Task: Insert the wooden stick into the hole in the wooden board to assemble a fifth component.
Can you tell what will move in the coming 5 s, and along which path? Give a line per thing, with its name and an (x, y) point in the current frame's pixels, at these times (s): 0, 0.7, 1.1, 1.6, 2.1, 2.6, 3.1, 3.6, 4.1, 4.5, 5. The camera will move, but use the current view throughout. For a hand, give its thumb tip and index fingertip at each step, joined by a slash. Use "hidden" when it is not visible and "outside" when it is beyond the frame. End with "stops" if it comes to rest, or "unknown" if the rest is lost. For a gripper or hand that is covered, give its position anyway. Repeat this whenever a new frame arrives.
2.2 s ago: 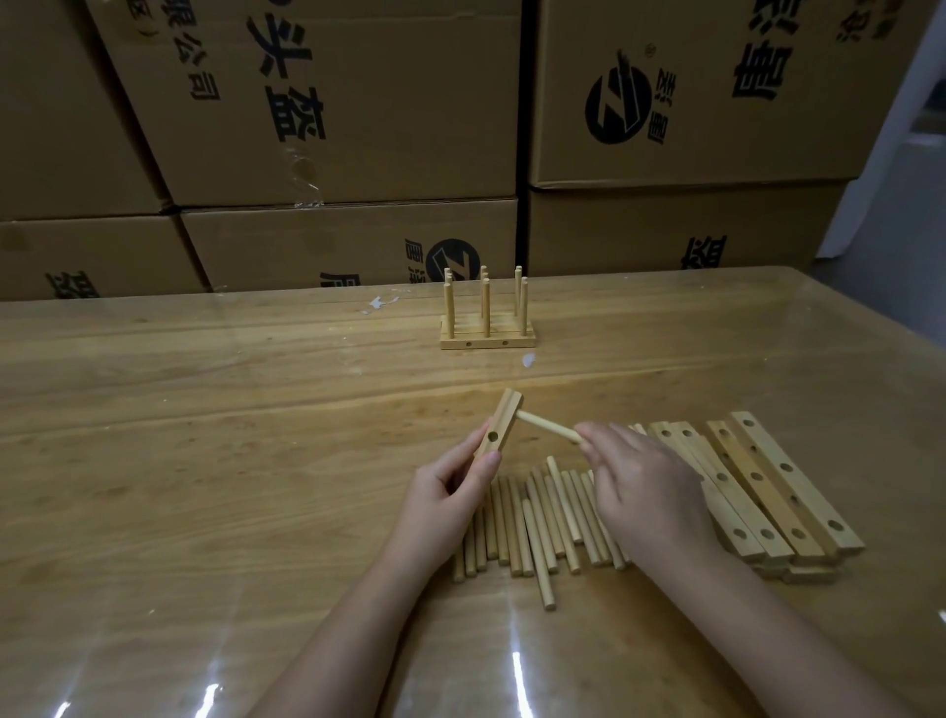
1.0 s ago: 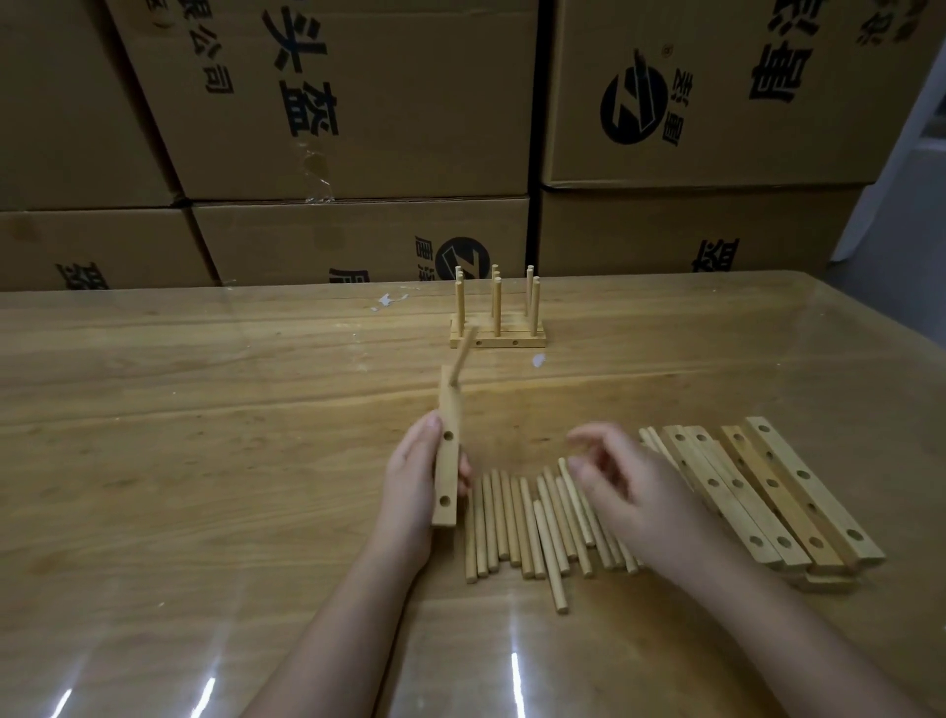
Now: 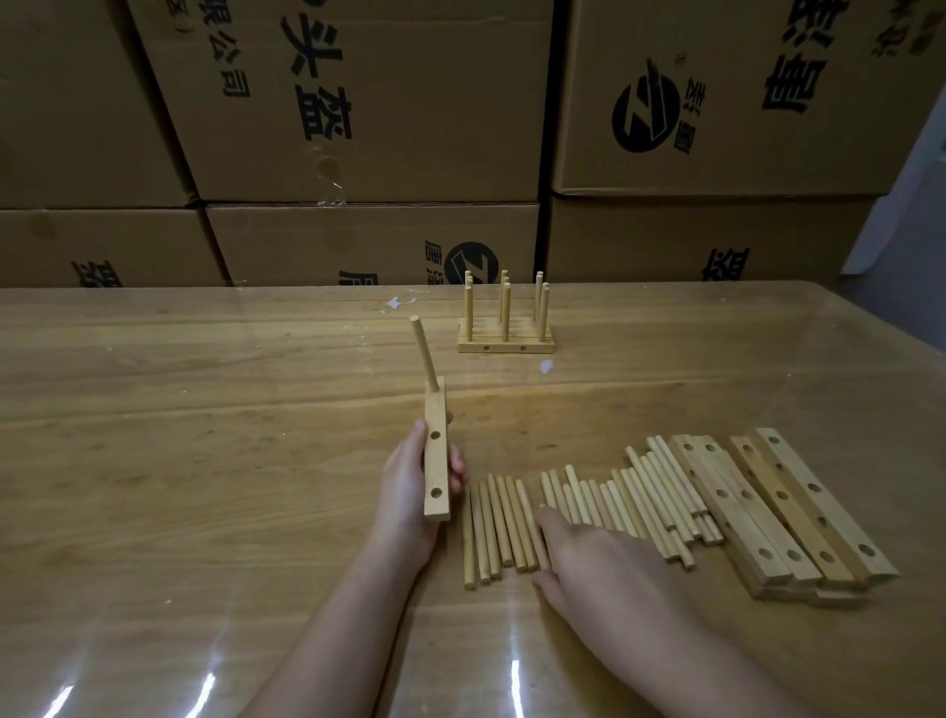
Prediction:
wooden board with holes: (436, 447) (464, 465) (467, 472) (473, 478) (465, 468) (451, 468) (453, 470) (445, 458) (449, 462) (451, 465) (454, 469)
round wooden stick: (424, 354) (536, 391) (544, 405) (555, 417) (514, 380) (457, 360) (462, 358) (469, 366) (487, 374) (496, 380) (504, 384)
round wooden stick: hidden (520, 480) (525, 479) (531, 486) (509, 447) (449, 419) (456, 421) (484, 421) (498, 434) (504, 441) (509, 452)
round wooden stick: (650, 487) (650, 487) (650, 487) (650, 487) (649, 486) (648, 485) (625, 485) (525, 501) (506, 515) (509, 521) (510, 527)
left hand: (424, 419)/(458, 418) (478, 431)/(481, 453) (474, 430)/(491, 449) (488, 439)/(490, 462) (461, 426)/(486, 451) (443, 422)/(478, 449) (444, 421)/(478, 451) (425, 416)/(459, 440) (433, 419)/(462, 437) (436, 420)/(469, 435) (438, 426)/(467, 443)
right hand: (534, 548)/(529, 496) (535, 492)/(521, 478) (547, 505)/(539, 485) (549, 506)/(539, 488) (599, 447)/(590, 427) (632, 477)/(640, 458) (613, 476)/(623, 464) (530, 511)/(514, 497) (518, 524)/(500, 503) (515, 522)/(501, 506) (517, 523)/(501, 515)

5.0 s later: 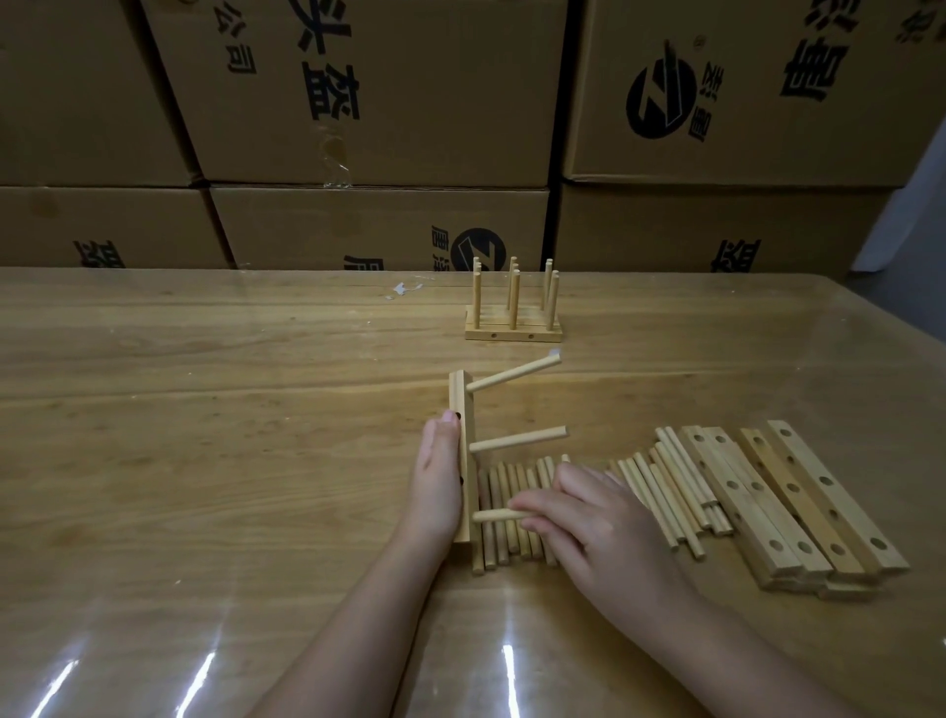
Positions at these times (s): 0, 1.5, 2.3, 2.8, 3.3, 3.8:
wooden board with holes: (463, 456) (499, 429) (495, 463) (500, 460) (507, 464) (495, 473)
round wooden stick: (514, 372) (468, 346) (435, 382) (439, 381) (434, 395) (425, 403)
round wooden stick: (519, 440) (523, 376) (496, 401) (502, 399) (502, 405) (489, 412)
round wooden stick: (520, 514) (578, 404) (555, 415) (563, 413) (564, 408) (550, 417)
left hand: (447, 413)/(477, 429) (469, 409)/(482, 417) (421, 395)/(442, 403) (425, 397)/(446, 406) (425, 395)/(450, 390) (417, 395)/(436, 408)
right hand: (528, 510)/(512, 502) (550, 478)/(558, 433) (549, 487)/(544, 460) (553, 487)/(549, 461) (561, 481)/(562, 458) (548, 493)/(549, 471)

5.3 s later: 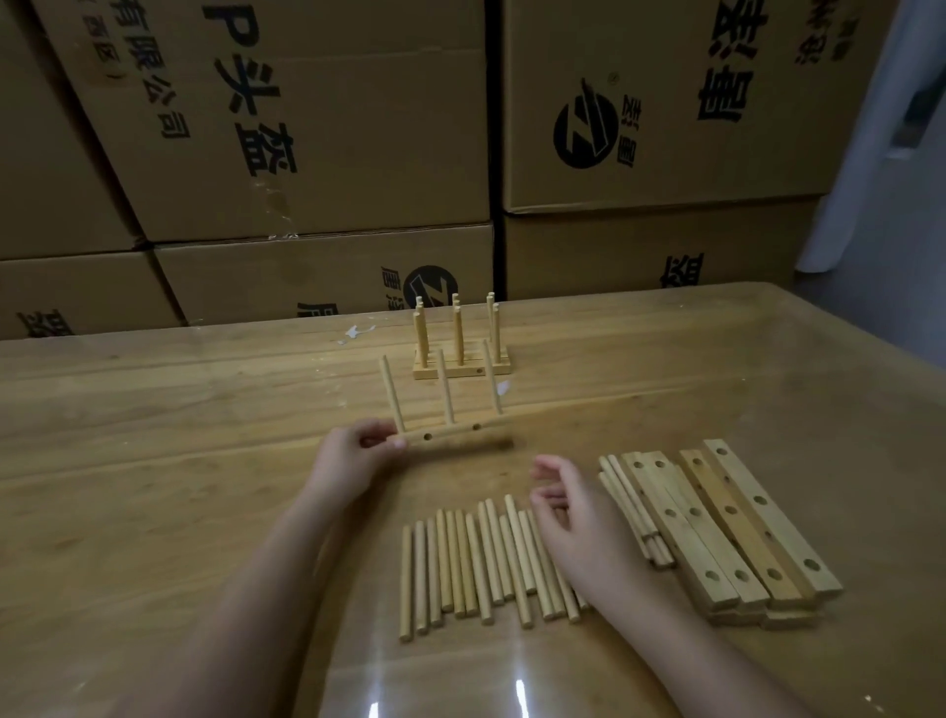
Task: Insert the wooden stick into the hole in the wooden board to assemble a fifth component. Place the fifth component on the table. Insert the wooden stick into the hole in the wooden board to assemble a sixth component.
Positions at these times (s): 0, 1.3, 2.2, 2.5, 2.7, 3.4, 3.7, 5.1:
wooden board with holes: (451, 432) (468, 374) stops
round wooden stick: (392, 394) (419, 342) stops
round wooden stick: (445, 385) (462, 341) stops
round wooden stick: (492, 378) (498, 337) stops
wooden board with holes: (770, 514) (770, 514) (770, 514) (770, 514) (770, 514) (694, 467) (486, 553) (375, 499)
left hand: (404, 445)/(399, 429) (434, 368)/(417, 363) (423, 491)/(420, 469) (434, 501)/(433, 485) (439, 503)/(438, 493) (450, 499)/(454, 498) (487, 526)/(494, 503) (384, 461)/(414, 466)
right hand: (530, 490)/(527, 450) (527, 490)/(508, 472) (581, 498)/(568, 458) (656, 493)/(641, 451) (660, 500)/(648, 459) (654, 449)/(651, 383) (480, 512)/(499, 446) (454, 555)/(439, 545)

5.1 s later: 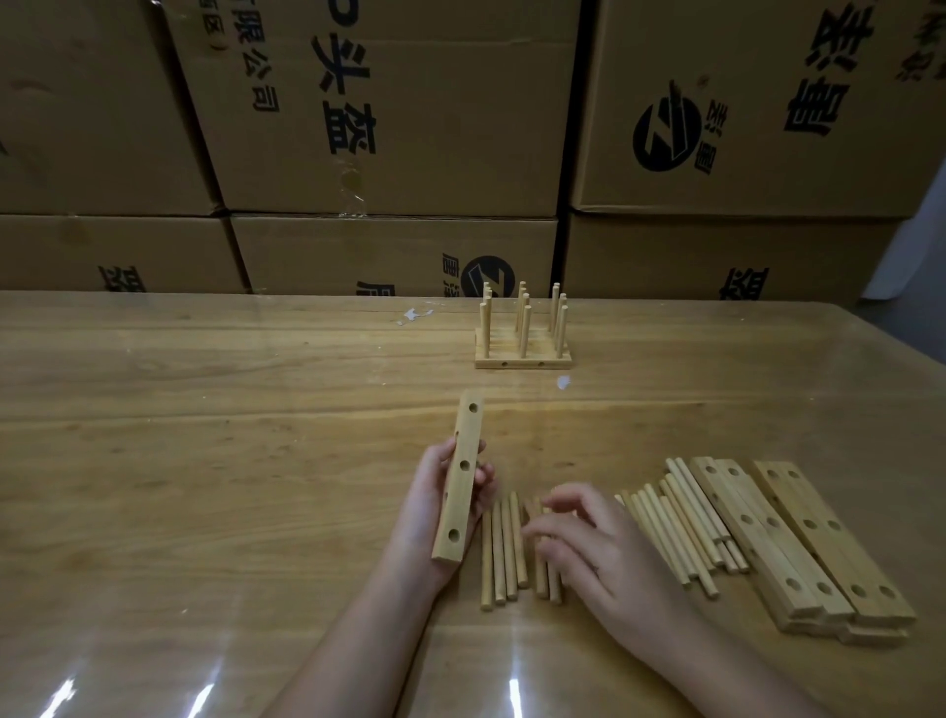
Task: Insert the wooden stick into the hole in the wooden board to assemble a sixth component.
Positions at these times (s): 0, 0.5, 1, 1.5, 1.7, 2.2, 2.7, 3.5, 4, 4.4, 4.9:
wooden board with holes: (460, 474) (505, 487) (508, 488) (509, 489) (511, 494) (512, 498) (510, 498) (450, 465) (462, 473) (470, 472) (479, 477)
round wooden stick: (535, 545) (593, 455) (594, 451) (592, 456) (597, 458) (597, 460) (597, 459) (453, 373) (498, 383) (528, 391) (545, 408)
round wooden stick: (484, 565) (484, 565) (484, 565) (484, 565) (484, 565) (484, 565) (484, 565) (498, 564) (563, 460) (528, 481) (537, 481)
left hand: (463, 439)/(488, 447) (508, 462)/(523, 437) (513, 464)/(522, 437) (519, 465)/(525, 436) (523, 471)/(530, 439) (523, 476)/(534, 446) (519, 473)/(532, 443) (449, 436)/(468, 441) (459, 436)/(492, 440) (474, 438)/(498, 446) (487, 446)/(498, 458)
right hand: (541, 535)/(516, 525) (618, 479)/(610, 453) (622, 473)/(610, 452) (618, 484)/(600, 450) (620, 484)/(603, 452) (620, 488)/(606, 457) (620, 477)/(606, 448) (505, 634)/(473, 614) (596, 495)/(592, 479) (575, 507)/(555, 475) (586, 515)/(566, 477)

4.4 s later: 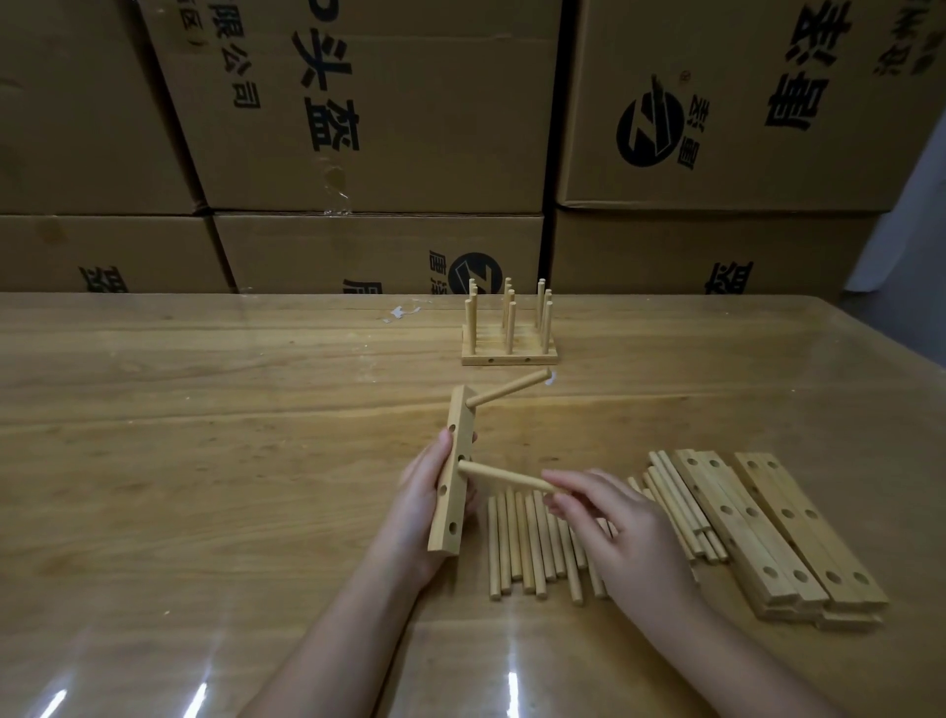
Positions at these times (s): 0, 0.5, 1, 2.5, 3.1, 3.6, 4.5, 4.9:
round wooden stick: (510, 388) (527, 404) (538, 414) (472, 380) (482, 384) (467, 379) (502, 397) (507, 403)
round wooden stick: (511, 477) (521, 477) (529, 478) (469, 425) (476, 426) (461, 427) (498, 451) (504, 459)
round wooden stick: (494, 548) (494, 548) (494, 548) (494, 548) (493, 549) (515, 508) (495, 535) (498, 539)
left hand: (456, 435)/(482, 443) (469, 443)/(481, 455) (478, 450)/(492, 460) (435, 431)/(453, 442) (440, 431)/(463, 445) (438, 432)/(461, 438) (447, 434)/(461, 441) (449, 438)/(461, 444)
right hand: (556, 501)/(536, 471) (568, 509)/(547, 472) (583, 506)/(556, 468) (509, 577)/(488, 522) (497, 592)/(484, 577) (537, 520)/(536, 499) (522, 547)/(511, 537) (521, 552)/(511, 546)

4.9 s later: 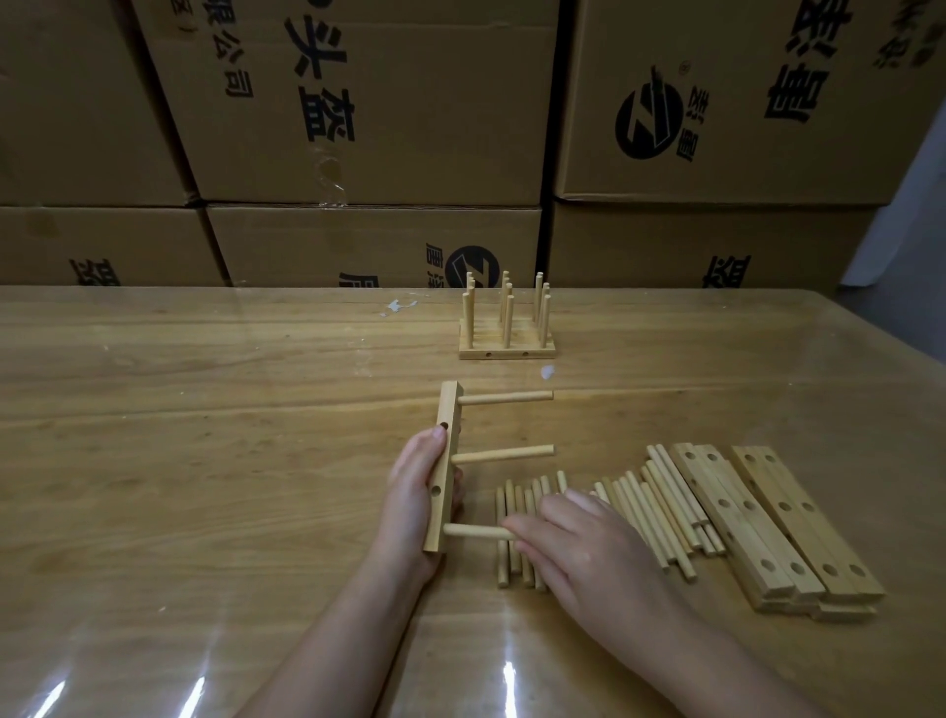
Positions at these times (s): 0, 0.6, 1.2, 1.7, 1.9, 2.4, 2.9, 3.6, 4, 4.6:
wooden board with holes: (442, 466) (448, 470) (460, 468) (491, 482) (494, 487) (491, 488) (452, 458) (508, 467) (520, 484) (547, 516)
round wooden stick: (506, 397) (517, 408) (530, 404) (574, 437) (579, 448) (578, 451) (465, 368) (458, 399) (452, 422) (487, 480)
round wooden stick: (503, 453) (512, 465) (524, 462) (550, 501) (550, 507) (546, 515) (488, 426) (523, 407) (520, 425) (558, 481)
round wooden stick: (497, 533) (499, 541) (514, 538) (521, 574) (523, 581) (518, 586) (514, 485) (584, 418) (583, 426) (620, 478)
left hand: (447, 432)/(459, 437) (457, 438)/(466, 442) (469, 433)/(485, 437) (497, 449)/(522, 452) (502, 452)/(525, 482) (502, 445)/(526, 483) (435, 425)/(472, 432) (503, 461)/(493, 446) (480, 446)/(490, 439) (529, 501)/(524, 465)
right hand: (520, 546)/(509, 540) (512, 544)/(496, 535) (513, 531)/(502, 519) (543, 495)/(529, 493) (540, 524)/(537, 505) (529, 541)/(540, 540) (579, 483)/(562, 438) (583, 468)/(562, 464) (579, 475)/(569, 470) (576, 493)/(571, 453)

